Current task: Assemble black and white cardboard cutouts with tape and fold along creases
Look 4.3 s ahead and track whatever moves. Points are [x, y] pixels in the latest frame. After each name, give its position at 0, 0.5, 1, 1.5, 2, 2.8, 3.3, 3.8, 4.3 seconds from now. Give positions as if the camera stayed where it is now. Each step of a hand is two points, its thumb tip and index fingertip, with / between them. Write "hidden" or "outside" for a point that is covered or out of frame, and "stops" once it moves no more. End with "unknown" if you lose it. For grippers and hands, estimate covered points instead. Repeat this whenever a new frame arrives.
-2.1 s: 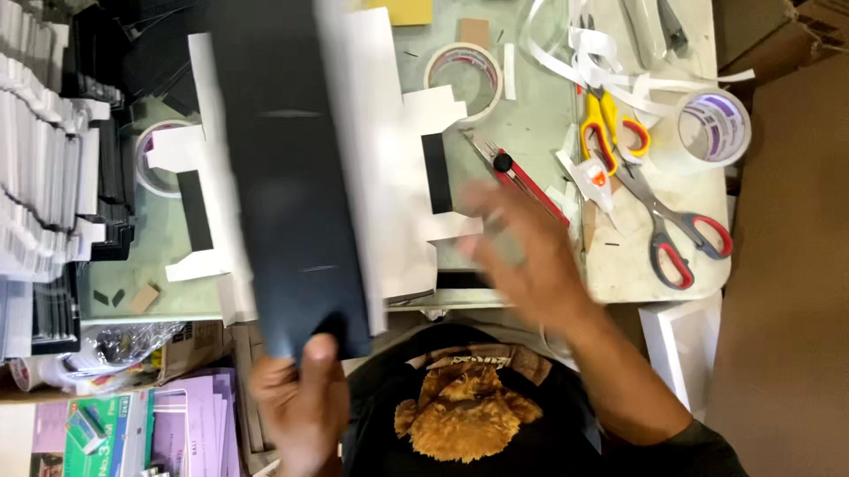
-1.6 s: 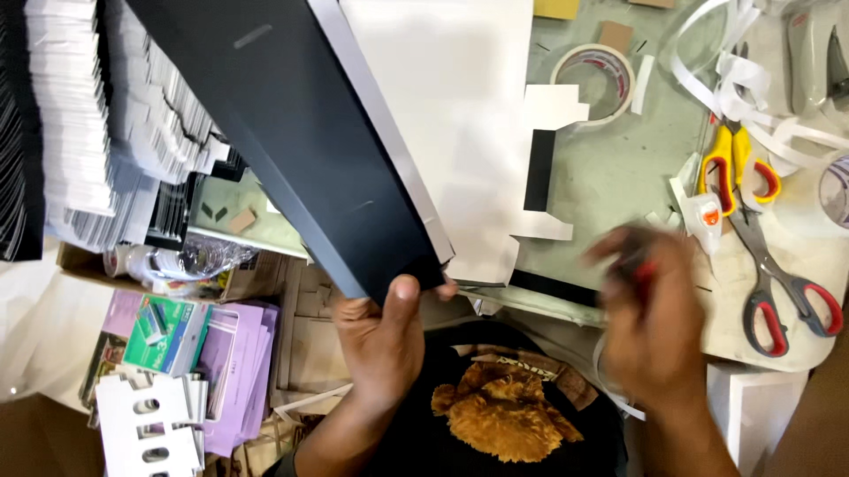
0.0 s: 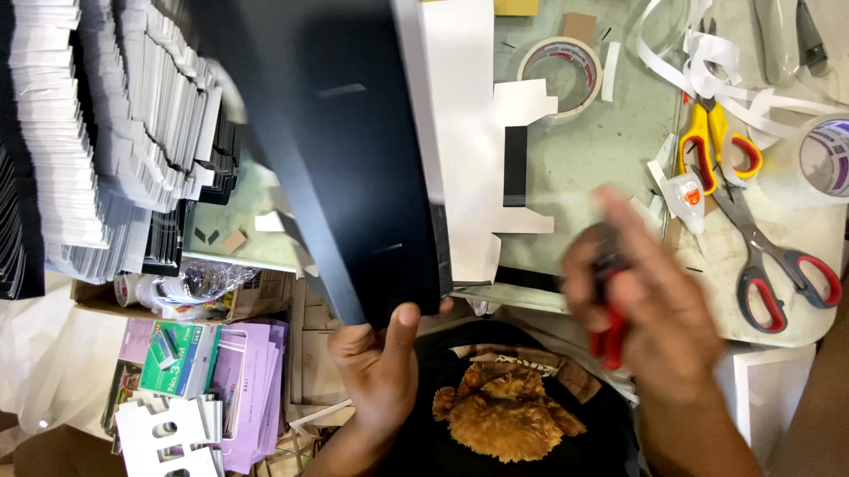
black cardboard insert with oval cutouts: [348, 159] [99, 343] [53, 221] [183, 176] [212, 211] [413, 237] [390, 199] [394, 212] [397, 229]
white and black cardboard box blank: [464, 146] [464, 146] [464, 146] [399, 215] [430, 257] stops
red utility knife: [610, 302] [638, 88] [603, 126] stops
white tape backing strip: [422, 113] outside [485, 88] [485, 88] hidden hidden hidden hidden hidden
left hand: [411, 309]/[423, 315] [148, 357]/[144, 393] [188, 343]/[180, 327] [266, 304]/[270, 337] [271, 325]/[256, 296] [333, 345]/[337, 311] [316, 264]/[305, 267] [333, 283]/[319, 297] [314, 306]/[298, 298]
right hand: [611, 279]/[579, 196] [661, 153]/[654, 37] [427, 312]/[412, 247] [485, 249]/[470, 221] [577, 124]/[653, 42] [570, 215]/[574, 210] [518, 202]/[520, 207] [510, 189]/[534, 198] [510, 206]/[512, 200]

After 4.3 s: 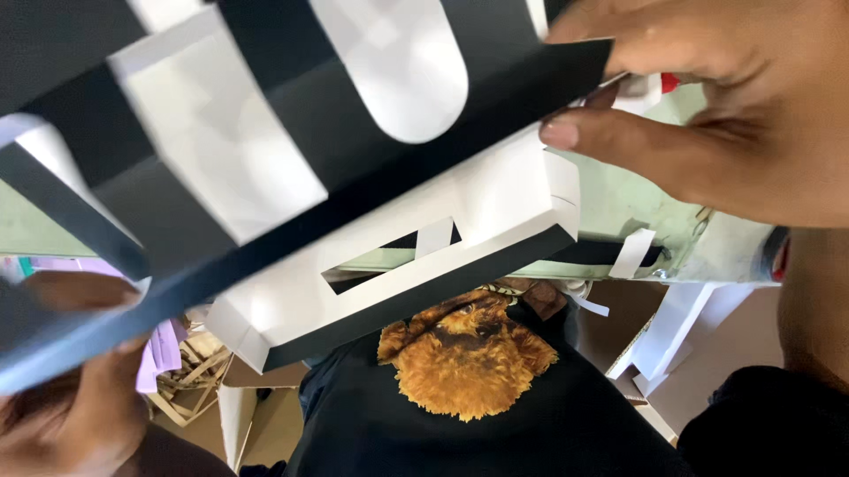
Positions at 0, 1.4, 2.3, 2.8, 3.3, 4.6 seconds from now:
black cardboard insert with oval cutouts: [285, 152] [296, 153] [344, 145] [338, 153] [372, 116] [366, 113]
left hand: [147, 288]/[104, 283] [185, 278]/[93, 265] [212, 277]/[151, 295] [200, 292]/[151, 302] [179, 297]/[152, 287] [181, 276]/[115, 276]
right hand: [527, 123]/[532, 107] [528, 139]/[533, 52] unknown

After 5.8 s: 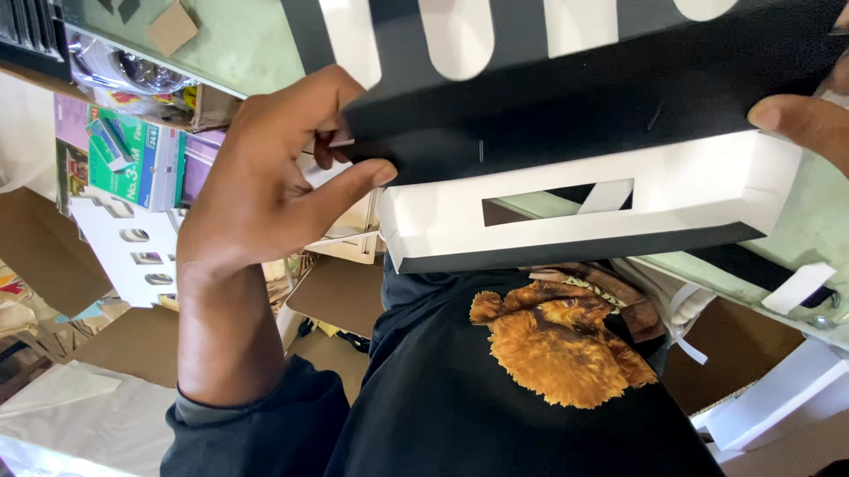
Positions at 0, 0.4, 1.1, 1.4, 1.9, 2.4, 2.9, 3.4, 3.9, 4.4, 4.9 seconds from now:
black cardboard insert with oval cutouts: [577, 73] [575, 75] [582, 79] [574, 78] [562, 73] [554, 58] [554, 66] [563, 71] [565, 66] [558, 51] [570, 34]
left hand: [395, 164]/[372, 138] [394, 159]/[346, 154] [395, 158]/[353, 154] [396, 158]/[330, 164] [397, 158]/[346, 148] [378, 143]/[337, 107] [380, 145]/[354, 129] [386, 148]/[335, 146] [394, 153]/[347, 137] [413, 155]/[362, 113] [508, 138]/[469, 108]

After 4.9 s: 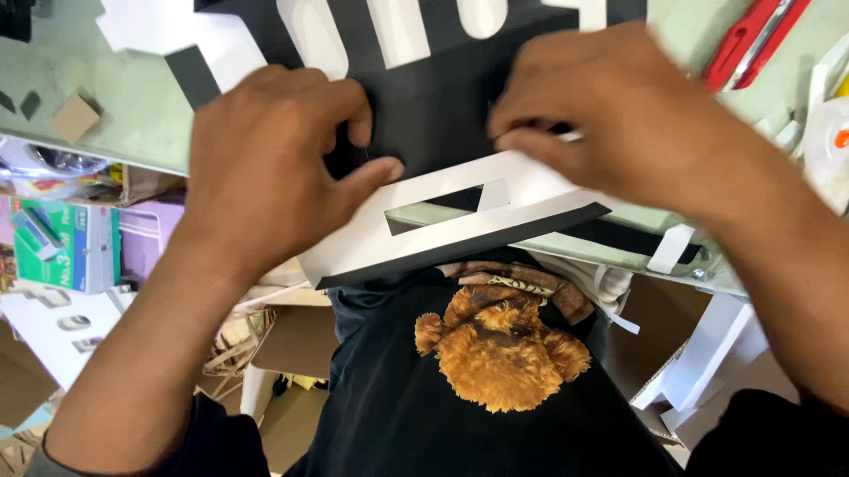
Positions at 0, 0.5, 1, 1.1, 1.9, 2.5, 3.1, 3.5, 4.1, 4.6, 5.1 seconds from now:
black cardboard insert with oval cutouts: [418, 80] [410, 70] [391, 45] [390, 63] [411, 57] [423, 50] [414, 66] [424, 66] [403, 47] [404, 75] [419, 213]
white and black cardboard box blank: [438, 179] [438, 179] [438, 179] [438, 179] outside outside outside outside outside outside [447, 108]
left hand: [396, 169]/[352, 150] [401, 177]/[330, 155] [322, 191]/[277, 161] [334, 172]/[298, 133] [398, 147]/[269, 48] [387, 141]/[263, 29] [241, 195]/[207, 165] [226, 195]/[220, 152] [268, 161]/[233, 147] [257, 194]/[157, 136] [283, 234]/[209, 94]
right hand: [496, 137]/[493, 129] [487, 151]/[526, 139] [626, 106]/[639, 88] [662, 89]/[676, 68] [569, 121]/[598, 80] [582, 124]/[590, 115] [573, 124]/[579, 128] [576, 126]/[593, 151] [579, 125]/[581, 129] [580, 148]/[582, 145] [653, 168]/[674, 94]

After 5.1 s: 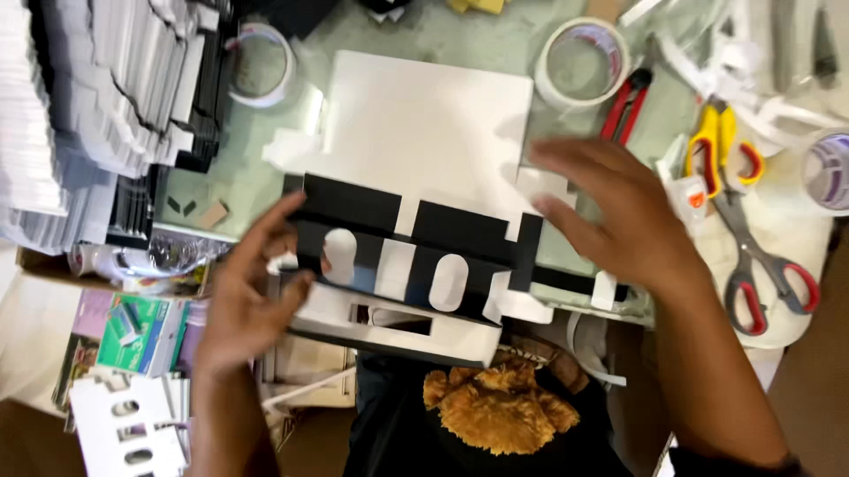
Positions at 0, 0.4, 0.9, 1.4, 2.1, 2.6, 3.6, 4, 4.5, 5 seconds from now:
black cardboard insert with oval cutouts: [398, 258] [323, 161] [379, 198] [411, 151] [410, 100] [412, 116] [414, 117] [417, 116] [417, 118] [408, 122]
white and black cardboard box blank: [414, 199] [403, 172] [412, 237] [431, 217] [423, 155] [427, 182] [424, 180] [419, 169] [423, 168] [419, 176]
left hand: [314, 270]/[288, 191] [241, 88]/outside [294, 304]/[271, 281] [350, 289]/[370, 275] [357, 215]/[316, 194] [355, 267]/[364, 256] [350, 271]/[351, 261] [368, 232]/[331, 238] [350, 267]/[367, 251] [367, 281]/[373, 286]
right hand: [539, 225]/[539, 184] [470, 308]/[477, 251] [530, 331]/[500, 242] [518, 293]/[508, 258] [495, 186]/[520, 163] [508, 260]/[497, 225] [542, 256]/[518, 229] [491, 214]/[532, 200] [507, 237]/[503, 231] [508, 252]/[504, 254]

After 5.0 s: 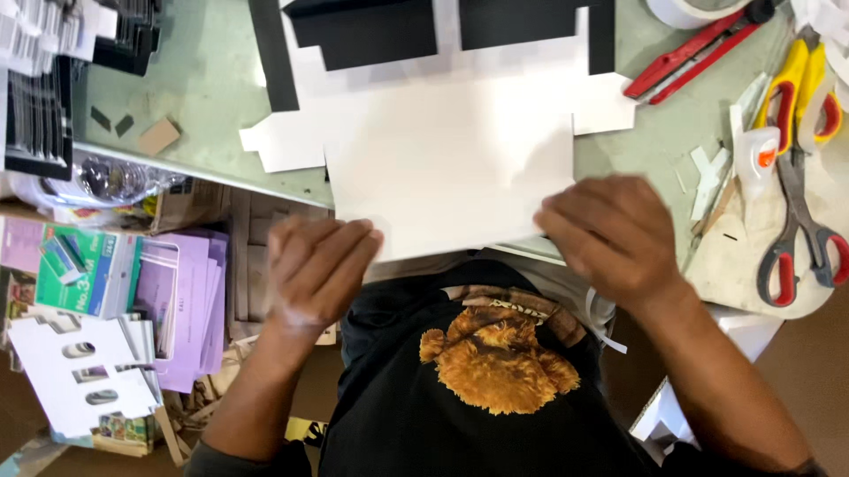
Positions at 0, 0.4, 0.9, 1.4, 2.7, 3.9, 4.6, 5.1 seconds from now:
black cardboard insert with oval cutouts: [438, 24] [433, 36] [428, 35] [432, 34] [427, 40] [438, 27] [394, 61] [420, 92]
white and black cardboard box blank: [444, 106] [442, 114] [440, 103] [441, 102] [441, 105] [447, 119] [393, 164] [425, 173]
left hand: [369, 238]/[376, 244] [388, 262]/[385, 236] [390, 212]/[377, 220] [414, 209]/[405, 183] [409, 211]/[415, 206] [334, 252]/[312, 233] [297, 281]/[274, 224] [344, 285]/[337, 244]
right hand: [545, 211]/[540, 214] [530, 239]/[530, 217] [527, 202]/[527, 197] [504, 191]/[505, 181] [516, 198]/[511, 196] [573, 257]/[569, 241] [567, 249]/[585, 192] [595, 182]/[601, 180]

